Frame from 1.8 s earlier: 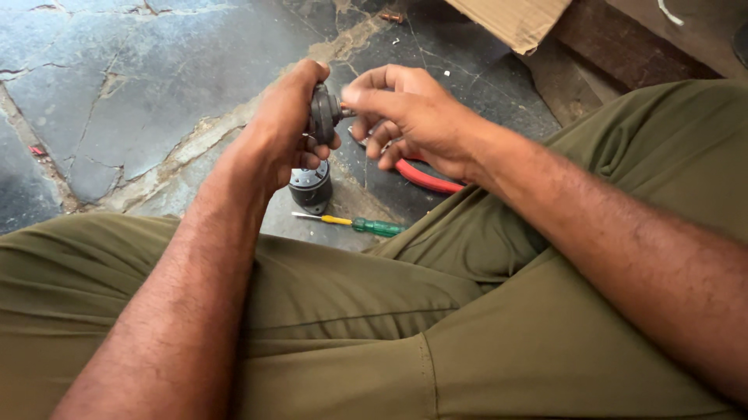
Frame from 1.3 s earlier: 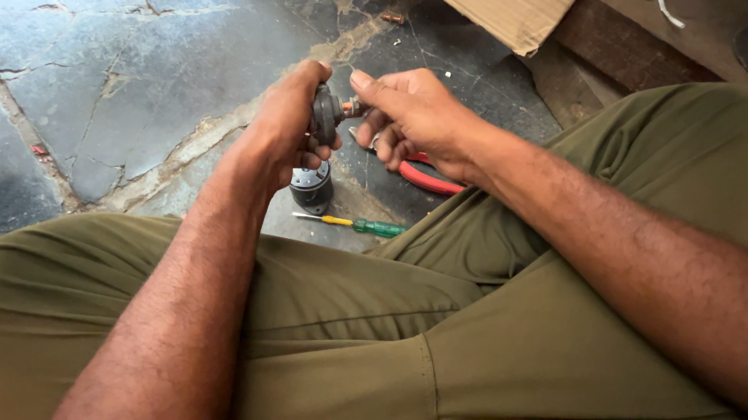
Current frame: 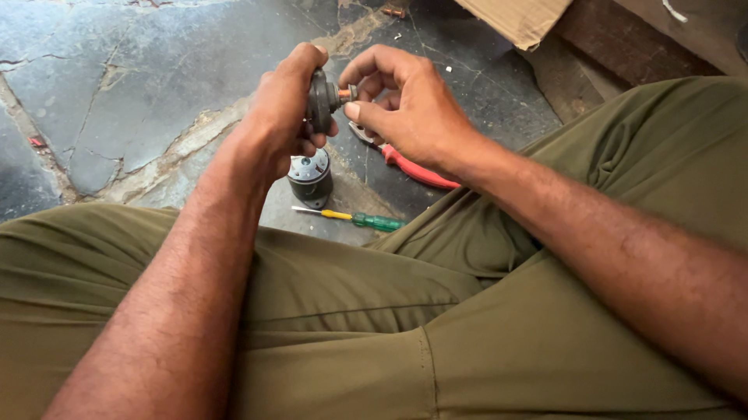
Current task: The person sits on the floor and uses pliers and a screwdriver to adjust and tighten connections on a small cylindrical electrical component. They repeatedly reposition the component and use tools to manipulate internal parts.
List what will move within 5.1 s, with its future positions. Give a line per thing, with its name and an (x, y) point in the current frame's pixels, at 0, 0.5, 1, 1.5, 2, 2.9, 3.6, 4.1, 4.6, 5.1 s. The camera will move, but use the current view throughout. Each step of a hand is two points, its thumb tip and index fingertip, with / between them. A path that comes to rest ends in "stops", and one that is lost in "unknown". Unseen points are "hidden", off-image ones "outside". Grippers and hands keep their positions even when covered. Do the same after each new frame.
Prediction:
black round cap with two terminal bolts: (321, 100) (332, 116) (338, 122) (339, 125) (338, 126) (338, 127) (338, 124) (334, 118) (328, 123) (323, 77)
left hand: (314, 50)/(333, 93) (333, 68)/(341, 110) (340, 75)/(335, 123) (343, 80)/(334, 126) (339, 83)/(333, 127) (336, 85)/(334, 125) (332, 81)/(329, 122) (327, 73)/(331, 115) (318, 86)/(329, 119) (354, 53)/(323, 62)
right hand: (348, 110)/(344, 83) (354, 130)/(366, 102) (355, 138)/(369, 118) (356, 142)/(368, 123) (352, 140)/(363, 129) (359, 143)/(370, 132) (352, 141)/(367, 126) (352, 136)/(366, 124) (352, 134)/(363, 125) (354, 118)/(364, 98)

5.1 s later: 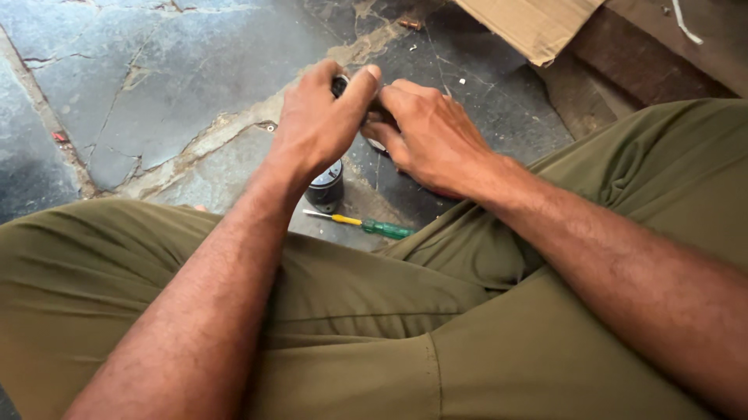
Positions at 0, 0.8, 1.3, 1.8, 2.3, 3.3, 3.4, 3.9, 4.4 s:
black round cap with two terminal bolts: (341, 89) (352, 122) (321, 95) (283, 70) (240, 65) (231, 34) (232, 33) (251, 41) (245, 43)
red-handled pliers: (378, 145) (378, 145) (378, 145) (391, 157) (358, 109) (323, 137) (324, 137) (332, 143) (327, 143)
small metal hex nut: hidden hidden (343, 94) (274, 64) (252, 88) (249, 73) (250, 71) (264, 79) (258, 80)
left hand: (372, 68)/(341, 75) (344, 83)/(347, 122) (332, 58)/(323, 86) (230, 14)/(296, 58) (157, 7)/(240, 41) outside/(238, 14) outside/(242, 17) outside/(248, 21) outside/(246, 16)
right hand: (369, 129)/(379, 111) (363, 140)/(381, 132) (386, 170)/(394, 112) (396, 169)/(411, 146) (368, 144)/(355, 136) (355, 120)/(345, 161) (354, 124)/(344, 164) (345, 142)/(329, 170) (358, 124)/(313, 149)

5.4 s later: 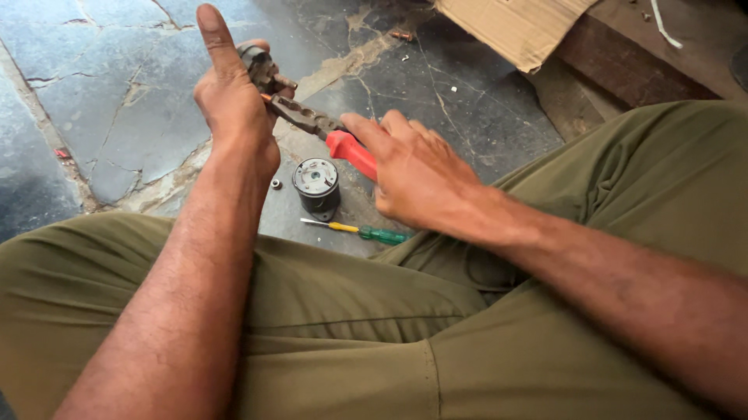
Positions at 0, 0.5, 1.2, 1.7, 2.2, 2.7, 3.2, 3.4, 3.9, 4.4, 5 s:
black round cap with two terminal bolts: (259, 71) (257, 76) (257, 65) (267, 50) (254, 58) (279, 71) (259, 69) (272, 88) (249, 48) (242, 55) (254, 42)
red-handled pliers: (341, 142) (344, 129) (341, 125) (348, 130) (339, 140) (340, 142) (336, 144) (340, 142) (343, 133) (344, 121) (361, 105)
left hand: (201, 13)/(265, 55) (227, 25)/(252, 56) (228, 24)/(257, 49) (244, 22)/(269, 40) (227, 19)/(261, 45) (255, 24)/(280, 55) (233, 28)/(248, 45) (261, 45)/(245, 61) (219, 22)/(254, 39) (269, 36)/(237, 39) (220, 25)/(257, 36)
right hand: (385, 183)/(346, 120) (347, 181)/(330, 127) (345, 175)/(331, 133) (351, 179)/(338, 139) (345, 172)/(327, 160) (352, 184)/(334, 134) (344, 175)/(322, 160) (359, 185)/(339, 137) (357, 166)/(322, 145) (367, 168)/(346, 123) (363, 157)/(360, 135)

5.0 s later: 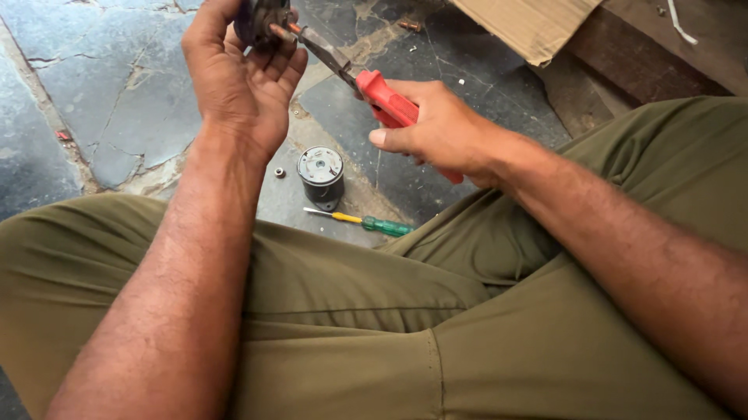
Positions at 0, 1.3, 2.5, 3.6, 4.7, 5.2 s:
black round cap with two terminal bolts: (263, 19) (269, 54) (271, 39) (271, 50) (371, 75) (359, 66)
red-handled pliers: (370, 89) (354, 121) (365, 102) (393, 137) (435, 145) (435, 145)
small metal hex nut: hidden hidden hidden hidden (399, 84) (395, 66)
left hand: outside/(266, 13) (256, 4)/(264, 26) (255, 11)/(258, 24) outside/(264, 24) (376, 52)/(382, 67) (345, 24)/(376, 50)
right hand: (372, 142)/(369, 120) (390, 159)/(354, 98) (384, 145)/(366, 84) (418, 165)/(393, 126) (405, 64)/(392, 98) (391, 77)/(411, 57)

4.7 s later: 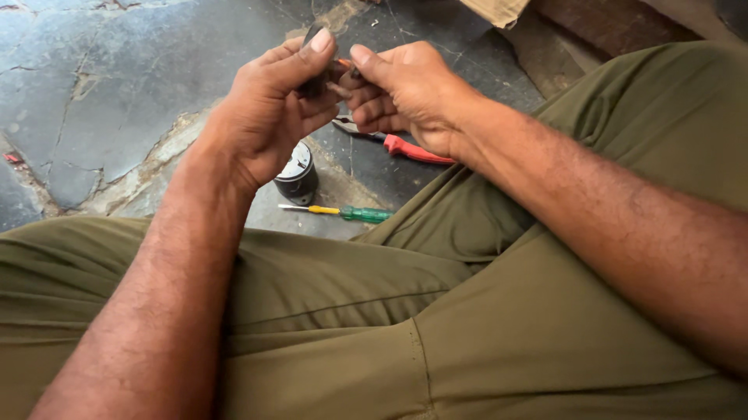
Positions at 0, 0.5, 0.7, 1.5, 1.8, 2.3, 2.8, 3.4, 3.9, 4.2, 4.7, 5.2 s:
black round cap with two terminal bolts: (319, 65) (305, 56) (301, 54) (313, 59) (294, 59) (251, 48) (319, 115) (339, 165) (345, 170) stops
green and yellow screwdriver: (342, 212) (342, 212) (342, 212) (342, 212) (342, 212) (342, 212) (360, 199) (389, 108) (387, 95) (387, 115) (377, 117) (374, 120)
small metal hex nut: (354, 71) (346, 52) hidden hidden hidden hidden hidden (393, 166) stops
left hand: (319, 39)/(331, 54) (280, 13)/(322, 37) (282, 2)/(314, 41) (297, 19)/(316, 43) (273, 8)/(313, 48) (195, 2)/(280, 41) (340, 144)/(308, 102) (345, 190)/(340, 144) (347, 170)/(344, 149) (344, 175)/(345, 149) (347, 172)/(344, 148) (346, 158)/(330, 161)
right hand: (357, 48)/(350, 86) (343, 64)/(362, 40) (342, 47)/(352, 39) (350, 54)/(354, 57) (342, 95)/(352, 93) (368, 178)/(372, 151) (387, 206)/(385, 188) (391, 85)/(403, 73) (385, 60)/(404, 62) (383, 91)/(391, 82) (381, 101)/(380, 87) (370, 99)/(378, 81)

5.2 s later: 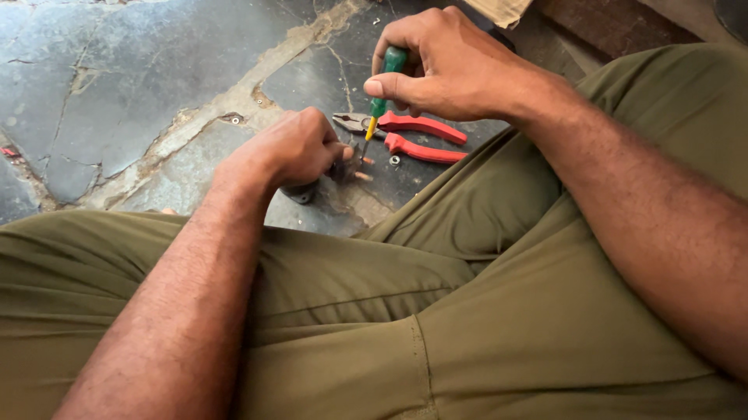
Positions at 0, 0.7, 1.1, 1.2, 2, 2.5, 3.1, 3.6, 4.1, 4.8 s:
green and yellow screwdriver: (376, 112) (376, 104) (380, 96) (381, 97) (372, 113) (376, 103) (373, 104) (373, 103) (372, 107) (390, 112)
left hand: (346, 151)/(330, 153) (348, 146)/(327, 163) (347, 149)/(329, 147) (347, 149)/(329, 147) (345, 146)/(358, 125) (350, 148)/(351, 129) (359, 176)/(352, 128) (340, 185)/(341, 135) (335, 186)/(344, 132) (337, 182)/(352, 131)
right hand: (373, 90)/(381, 72) (373, 74)/(386, 63) (379, 70)/(390, 60) (379, 69)/(392, 62) (364, 97)/(371, 80) (368, 73)/(383, 62) (363, 84)/(374, 64) (371, 84)/(379, 67) (362, 90)/(380, 60) (387, 97)/(395, 102)

